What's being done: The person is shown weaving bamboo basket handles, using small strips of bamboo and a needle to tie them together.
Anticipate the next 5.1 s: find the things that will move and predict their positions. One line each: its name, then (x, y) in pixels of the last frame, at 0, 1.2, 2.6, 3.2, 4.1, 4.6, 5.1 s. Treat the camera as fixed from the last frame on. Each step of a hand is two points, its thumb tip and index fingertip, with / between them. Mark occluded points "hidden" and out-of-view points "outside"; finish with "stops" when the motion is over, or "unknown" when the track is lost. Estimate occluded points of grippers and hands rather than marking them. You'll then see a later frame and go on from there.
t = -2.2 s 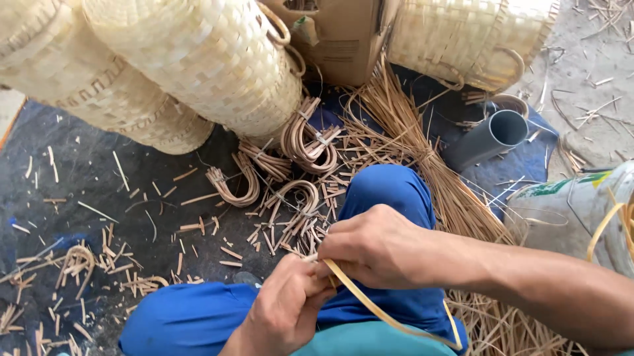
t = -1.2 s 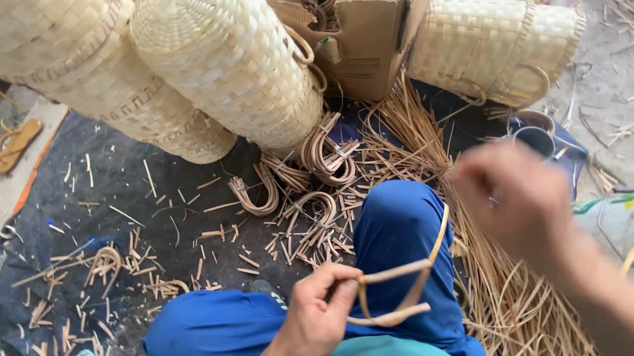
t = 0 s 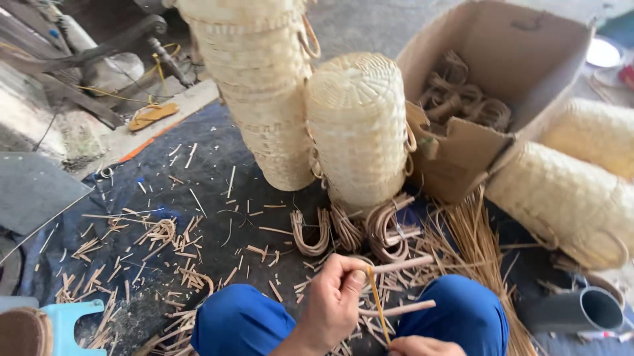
U-shaped bamboo handle: (365, 271) (378, 307) (403, 335) (375, 316) (387, 328) (394, 335) (376, 308)
thin yellow binding strip: (382, 318) outside (463, 355) (525, 289) outside outside (435, 330)
left hand: (361, 273)/(362, 271) (372, 304)/(375, 301) (390, 334)/(398, 325) (368, 316)/(374, 315) (378, 340)/(379, 337) (382, 337)/(387, 326) (369, 312)/(377, 307)
right hand: (398, 351)/(398, 346) (381, 341)/(383, 324) (394, 311)/(404, 319) (391, 348)/(388, 321) (392, 336)/(386, 320) (382, 313)/(392, 319) (447, 310)/(448, 297)

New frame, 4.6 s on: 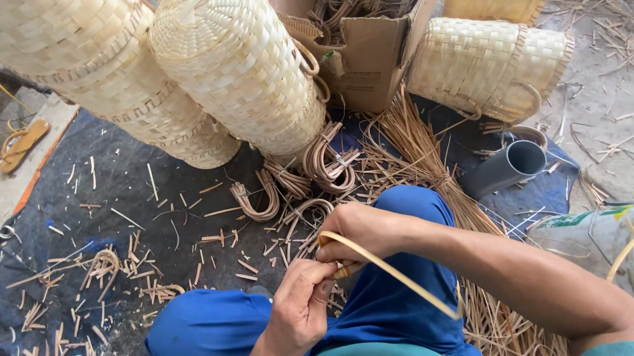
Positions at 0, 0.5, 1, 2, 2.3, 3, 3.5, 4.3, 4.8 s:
U-shaped bamboo handle: (340, 272) (321, 251) (319, 251) (316, 252) (311, 251) (321, 252) (328, 255) (347, 274) (346, 266)
thin yellow binding strip: (398, 276) (370, 253) (403, 212) (368, 223) (380, 229) (385, 309) (372, 342) (403, 288) (386, 159)
left hand: (330, 279)/(330, 267) (314, 259)/(322, 249) (326, 278)/(329, 272) (306, 259)/(311, 250) (302, 261)/(308, 250) (311, 262)/(318, 252) (320, 265)/(326, 255) (338, 284)/(329, 273) (336, 272)/(336, 262)
right hand: (324, 255)/(337, 255) (377, 227)/(373, 215) (331, 278)/(320, 264) (395, 202)/(390, 188) (412, 214)/(400, 180) (513, 294)/(507, 286) (342, 304)/(326, 288) (333, 257)/(338, 254) (366, 218)/(361, 214)

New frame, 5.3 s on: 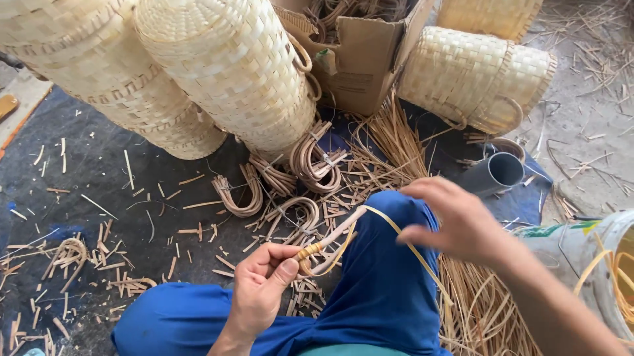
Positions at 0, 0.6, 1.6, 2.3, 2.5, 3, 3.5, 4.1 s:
U-shaped bamboo handle: (305, 253) (317, 251) (331, 276) (331, 267) (318, 254) (321, 263) (342, 275) (338, 265)
thin yellow binding strip: (391, 223) (393, 224) (373, 307) (416, 184) (331, 267) (338, 217) (309, 216) (400, 257)
left hand: (293, 263)/(300, 253) (304, 259)/(311, 251) (323, 285)/(320, 274) (316, 271)/(321, 262) (306, 262)/(313, 254) (313, 271)/(320, 260) (324, 284)/(322, 268) (325, 268)/(324, 257)
right hand: (406, 230)/(404, 193) (366, 301)/(346, 261) (324, 267)/(323, 260) (398, 193)/(392, 196) (472, 164)/(477, 157) (326, 292)/(311, 286) (318, 255)/(317, 253) (395, 269)/(365, 230)

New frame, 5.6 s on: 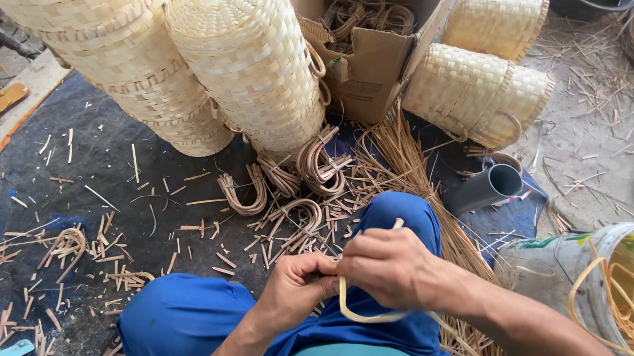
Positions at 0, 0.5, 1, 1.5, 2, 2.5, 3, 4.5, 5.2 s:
U-shaped bamboo handle: (396, 226) (352, 269) (350, 261) (313, 243) (317, 256) (316, 248) (352, 254) (324, 239) (322, 244)
thin yellow binding strip: (371, 318) (374, 280) (402, 224) (421, 204) (423, 194) (414, 280) (360, 329) (374, 248) (394, 206)
left hand: (342, 285)/(344, 276) (338, 278)/(332, 264) (336, 261)/(337, 251) (298, 253)/(302, 244) (303, 265)/(306, 258) (302, 257)/(307, 248) (339, 264)/(345, 255) (312, 247)/(315, 238) (309, 252)/(313, 244)
right hand: (350, 282)/(340, 269) (337, 247)/(343, 254) (385, 234)/(376, 209) (478, 184)/(462, 191) (461, 174)/(461, 188) (468, 249)/(492, 259) (356, 296)/(344, 281) (395, 267)/(402, 243) (432, 202)/(429, 194)

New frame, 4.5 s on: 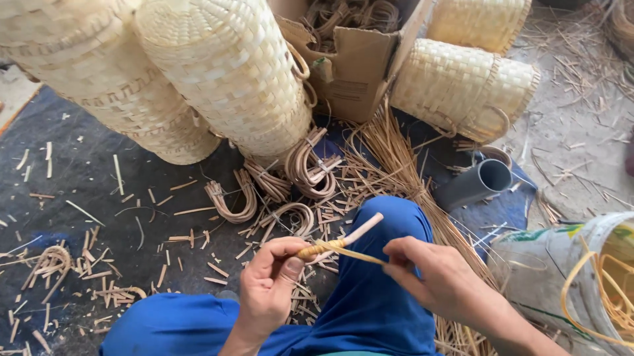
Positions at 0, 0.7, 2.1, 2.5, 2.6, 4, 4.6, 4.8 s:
U-shaped bamboo handle: (312, 251) (311, 255) (312, 254) (341, 262) (342, 264) (319, 246) (288, 237) (314, 242)
thin yellow binding strip: (365, 257) (384, 212) (386, 268) (346, 318) (348, 325) (364, 258) (379, 273) (378, 306)
left hand: (300, 260)/(303, 250) (298, 264)/(302, 255) (296, 266)/(300, 256) (328, 274)/(333, 262) (332, 277)/(337, 265) (305, 254)/(307, 244) (280, 253)/(283, 243) (306, 258)/(307, 247)
right hand: (387, 276)/(393, 251) (422, 208)/(418, 199) (437, 265)/(436, 254) (353, 305)/(336, 286) (347, 308)/(331, 292) (384, 289)/(389, 258) (406, 270)/(403, 264) (368, 276)/(354, 259)

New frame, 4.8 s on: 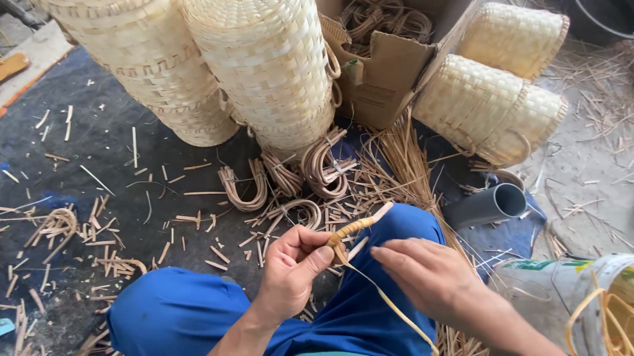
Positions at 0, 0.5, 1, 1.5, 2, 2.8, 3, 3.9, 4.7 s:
U-shaped bamboo handle: (337, 237) (360, 246) (370, 259) (358, 262) (335, 259) (333, 253) (338, 259) (347, 336) (350, 323)
thin yellow binding strip: (394, 309) (358, 266) (405, 289) (407, 286) (384, 222) (441, 288) (437, 289) (432, 339) (362, 336)
left hand: (327, 251)/(329, 241) (352, 260)/(351, 249) (364, 266)/(359, 252) (340, 266)/(346, 256) (318, 268)/(320, 257) (329, 273)/(325, 262) (335, 291)/(331, 274) outside/(321, 349) (351, 337)/(343, 319)
right hand: (390, 278)/(378, 258) (370, 293)/(356, 275) (366, 244)/(367, 241) (382, 242)/(381, 222) (408, 222)/(403, 211) (347, 284)/(344, 263) (351, 290)/(345, 281) outside (372, 337)/(365, 336)

